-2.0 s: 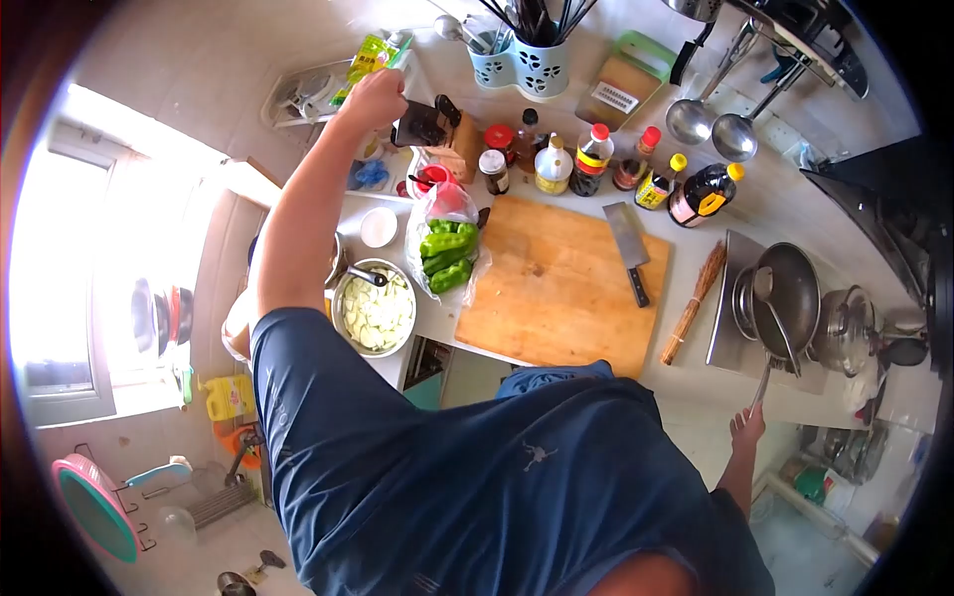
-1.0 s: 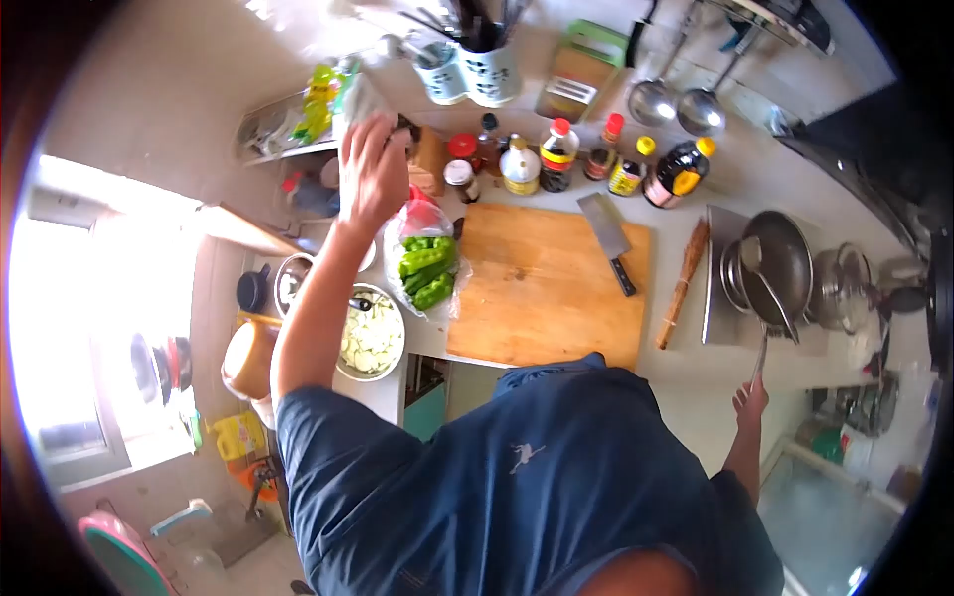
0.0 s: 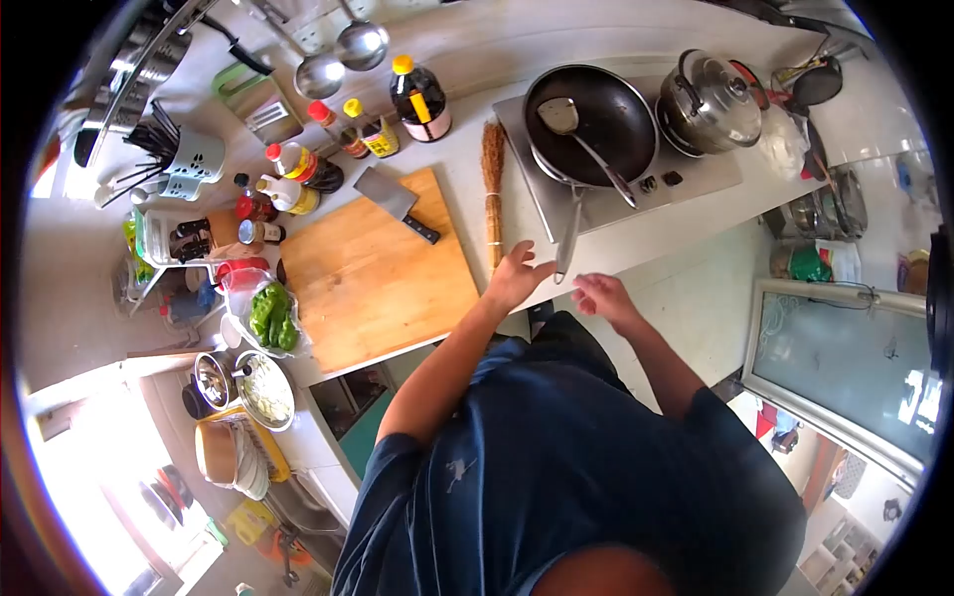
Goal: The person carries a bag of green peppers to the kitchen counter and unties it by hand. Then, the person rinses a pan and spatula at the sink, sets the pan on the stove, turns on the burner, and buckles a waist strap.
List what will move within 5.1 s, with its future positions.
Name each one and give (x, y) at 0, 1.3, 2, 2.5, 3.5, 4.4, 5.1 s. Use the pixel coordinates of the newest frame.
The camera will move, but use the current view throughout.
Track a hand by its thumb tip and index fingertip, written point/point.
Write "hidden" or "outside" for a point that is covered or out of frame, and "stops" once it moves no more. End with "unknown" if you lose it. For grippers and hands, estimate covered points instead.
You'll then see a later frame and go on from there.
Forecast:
black wok with steel handle: (590, 127) (362, 475) (353, 580) (339, 566) (341, 544) (340, 548) (339, 552)
metal spatula: (583, 145) (378, 432) (367, 567) (352, 552) (353, 529) (352, 533) (351, 537)
faucet lever handle: (280, 539) (280, 539) (280, 539) (280, 539) (275, 519) (273, 513) (275, 525)
left hand: (553, 266)/(529, 244) (474, 497)/(478, 500) (401, 557)/(407, 560) (375, 552)/(382, 553) stops
right hand: (579, 280)/(574, 285) (418, 453)/(400, 439) (327, 525)/(325, 519) (269, 533)/(268, 531) (269, 517)/(270, 514) (269, 509)/(265, 513) (271, 521)/(265, 521)

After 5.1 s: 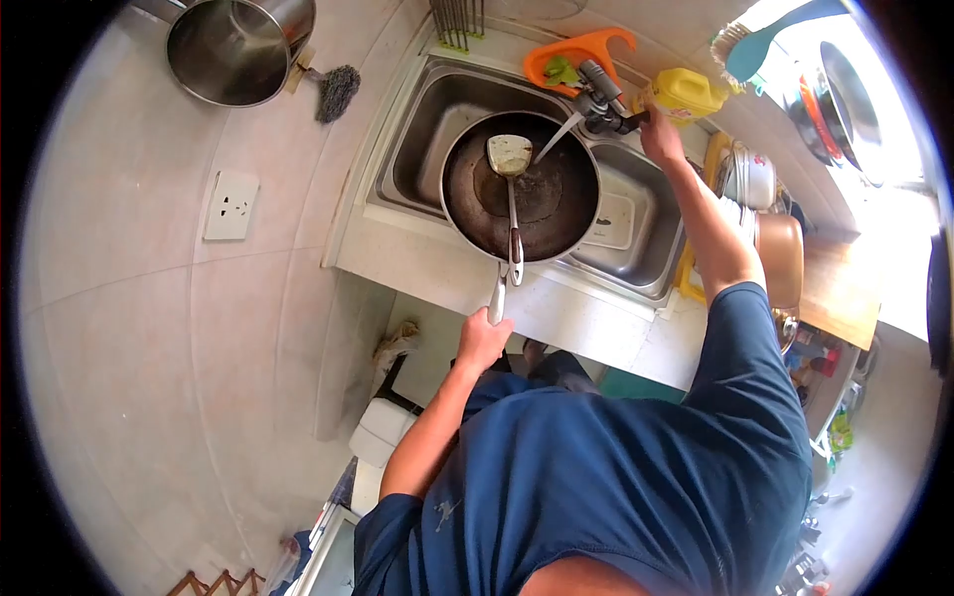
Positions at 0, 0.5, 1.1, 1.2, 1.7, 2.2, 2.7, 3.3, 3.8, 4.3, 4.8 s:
black wok with steel handle: (520, 188) (519, 187) (519, 185) (519, 185) (519, 186) (520, 186) (525, 188) (620, 304) (676, 503) (635, 568) (616, 583)
metal spatula: (513, 206) (513, 205) (512, 204) (511, 204) (512, 203) (513, 203) (516, 205) (596, 307) (669, 492) (634, 560) (613, 576)
left hand: (510, 317)/(500, 323) (512, 317)/(502, 324) (512, 317)/(502, 326) (512, 317)/(502, 326) (512, 318)/(503, 324) (510, 319)/(503, 326) (507, 321)/(497, 328) (507, 405)/(494, 404) (580, 506)/(576, 501) (602, 559)/(603, 553) (589, 576)/(591, 571)
right hand: (643, 121)/(645, 101) (642, 142)/(651, 119) (640, 152)/(651, 132) (641, 152)/(651, 135) (646, 153)/(660, 137) (635, 147)/(642, 138) (632, 201)/(633, 190) (568, 427)/(566, 420) (546, 500)/(544, 496) (518, 533)/(515, 528) (515, 567)/(514, 563)

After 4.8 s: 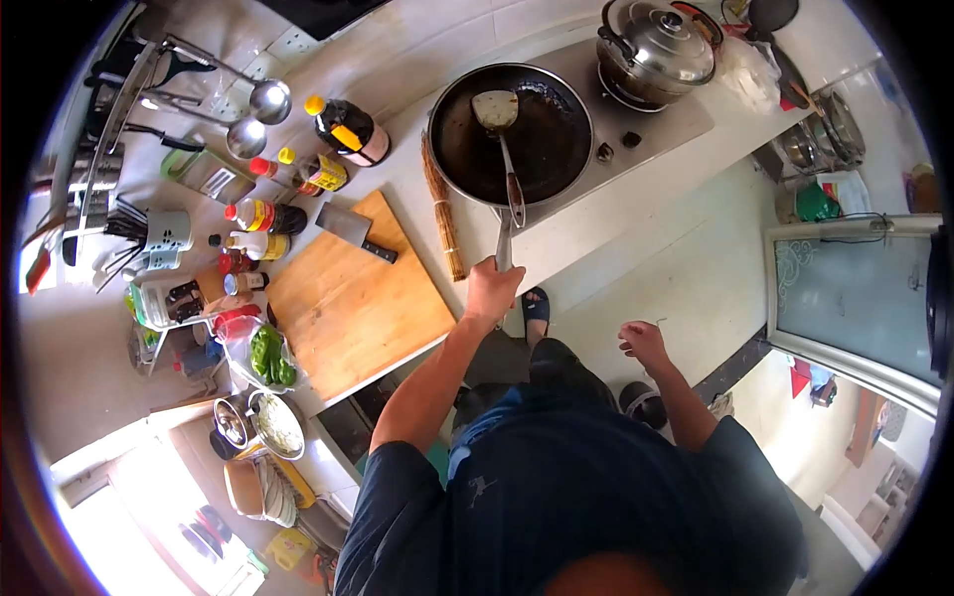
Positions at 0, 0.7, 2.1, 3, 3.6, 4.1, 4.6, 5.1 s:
black wok with steel handle: (510, 136) (522, 118) stops
metal spatula: (507, 156) (518, 131) stops
left hand: (520, 270)/(510, 280) (505, 268)/(506, 270) (446, 422)/(451, 422) (544, 382)/(548, 385) (543, 398)/(545, 399) (549, 396)/(553, 397) (572, 394)/(576, 391) (630, 392)/(632, 390)
right hand: (623, 331)/(620, 332) (554, 342)/(559, 343) (602, 266)/(611, 275) (600, 154)/(609, 153) (604, 153)/(610, 151) stops

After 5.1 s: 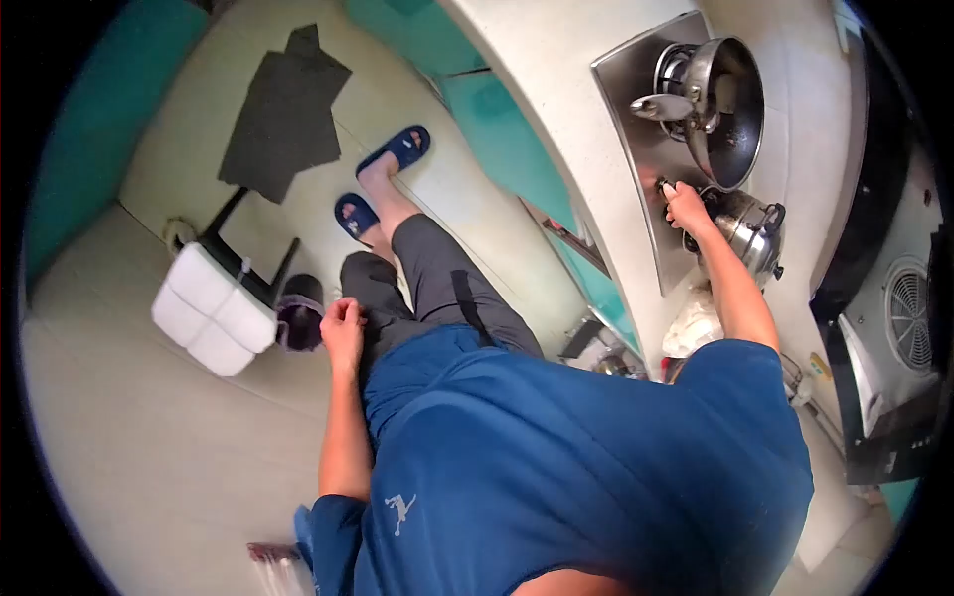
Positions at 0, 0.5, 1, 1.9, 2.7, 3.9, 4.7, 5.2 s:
left hand: (353, 301)/(355, 302) (348, 311)/(353, 310) (345, 299)/(351, 299) (347, 276)/(353, 277) (342, 278)/(347, 280) (217, 242)/(216, 244) unknown
right hand: (663, 184)/(669, 199) (666, 183)/(669, 198) (665, 183)/(670, 199) (667, 188)/(671, 202) (666, 186)/(672, 199) (528, 297)/(515, 298) (300, 271)/(292, 255) (313, 335)/(298, 320)

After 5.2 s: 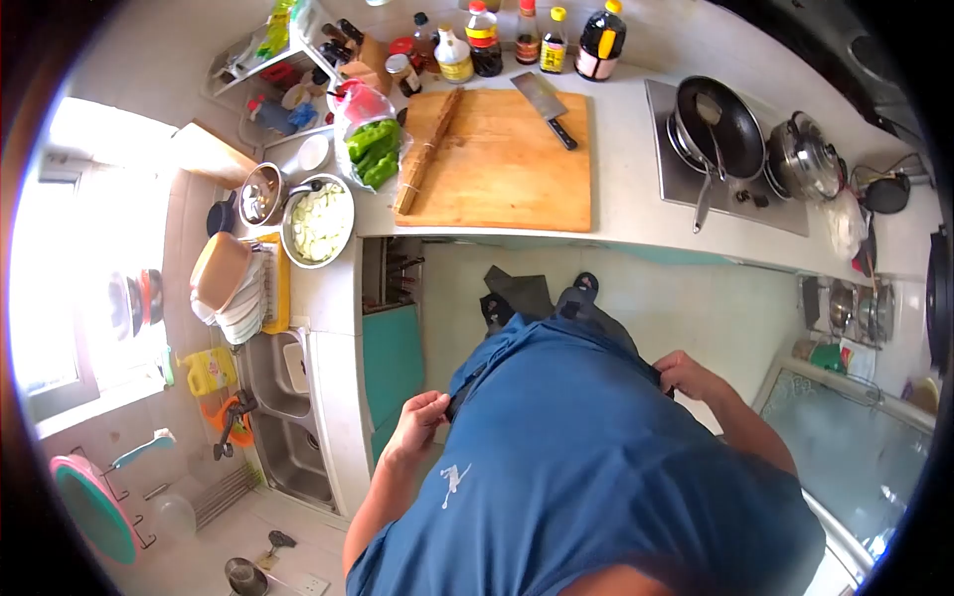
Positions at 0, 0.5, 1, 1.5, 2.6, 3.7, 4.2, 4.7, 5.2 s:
left hand: (448, 396)/(450, 407) (485, 356)/(487, 368) (481, 334)/(484, 348) (476, 311)/(469, 319) (486, 327)/(480, 336) (492, 314)/(500, 313) (519, 299)/(529, 292) (533, 302)/(530, 298) (528, 298)/(530, 291)
right hand: (662, 388)/(656, 387) (666, 333)/(669, 328) (597, 308)/(603, 319) (580, 293)/(579, 289) (530, 332)/(526, 327) (509, 307)/(519, 298) (529, 263)/(539, 256) (530, 257)/(538, 247) (537, 255)/(539, 247)

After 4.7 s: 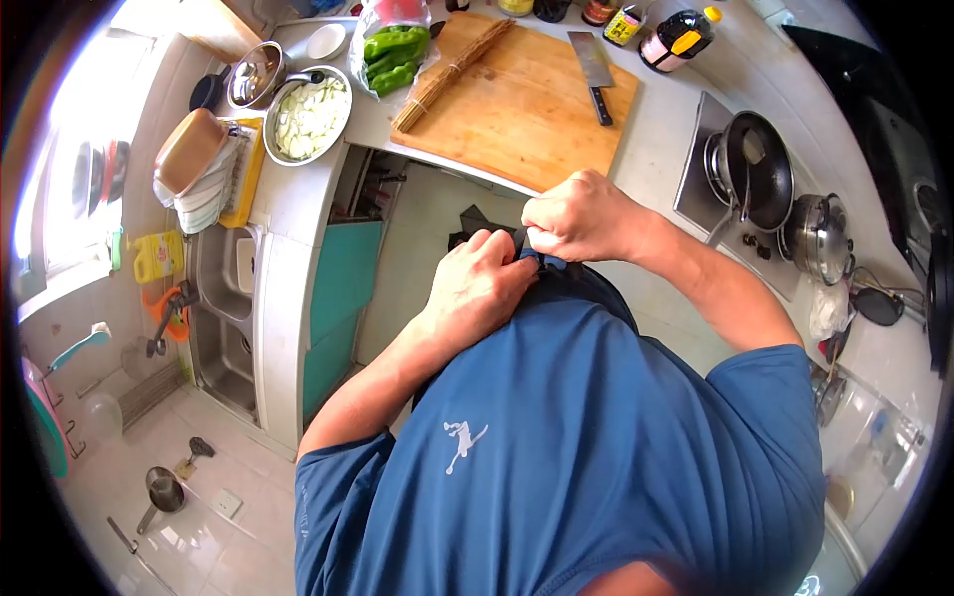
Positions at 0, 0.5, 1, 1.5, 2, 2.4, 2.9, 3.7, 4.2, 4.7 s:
left hand: (524, 282)/(523, 278) (519, 275)/(526, 270) (523, 267)/(530, 261) (516, 274)/(523, 269) (513, 283)/(517, 278) (510, 291)/(514, 286) (506, 299)/(510, 294) (496, 299)/(498, 286) (479, 310)/(474, 290) (513, 295)/(504, 284)
right hand: (538, 233)/(550, 225) (545, 233)/(551, 224) (550, 283)/(555, 257) (537, 285)/(538, 266) (559, 287)/(559, 280) (580, 303)/(577, 291) (586, 305)/(584, 295) (518, 286)/(510, 284) (500, 275)/(512, 266) (559, 250)/(580, 250)

